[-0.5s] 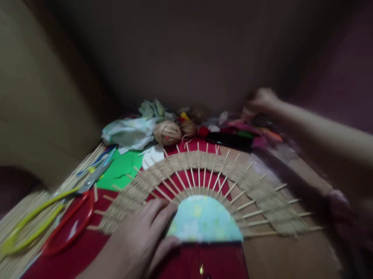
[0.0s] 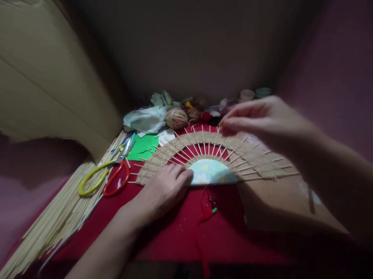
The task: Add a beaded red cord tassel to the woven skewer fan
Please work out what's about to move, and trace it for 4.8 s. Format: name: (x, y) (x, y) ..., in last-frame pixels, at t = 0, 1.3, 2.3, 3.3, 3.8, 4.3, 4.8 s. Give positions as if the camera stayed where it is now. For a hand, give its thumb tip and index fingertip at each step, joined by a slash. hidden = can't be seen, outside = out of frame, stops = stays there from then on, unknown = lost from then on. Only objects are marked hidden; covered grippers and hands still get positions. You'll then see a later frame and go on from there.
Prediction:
woven skewer fan: (209, 158) (214, 150) (219, 149) stops
beaded red cord tassel: (206, 215) (208, 205) (211, 211) (209, 203) stops
left hand: (184, 183)/(191, 175) (183, 176)/(189, 166) (207, 180)/(213, 172) (198, 174)/(203, 163) (198, 172)/(207, 166) (200, 171)/(207, 163) (202, 169)/(207, 158)
right hand: (221, 127)/(222, 130) (218, 161)/(213, 162) (217, 168)/(214, 165) (211, 177)/(210, 161) (212, 171)/(210, 159) (214, 171)/(215, 166) (214, 173)/(213, 164)

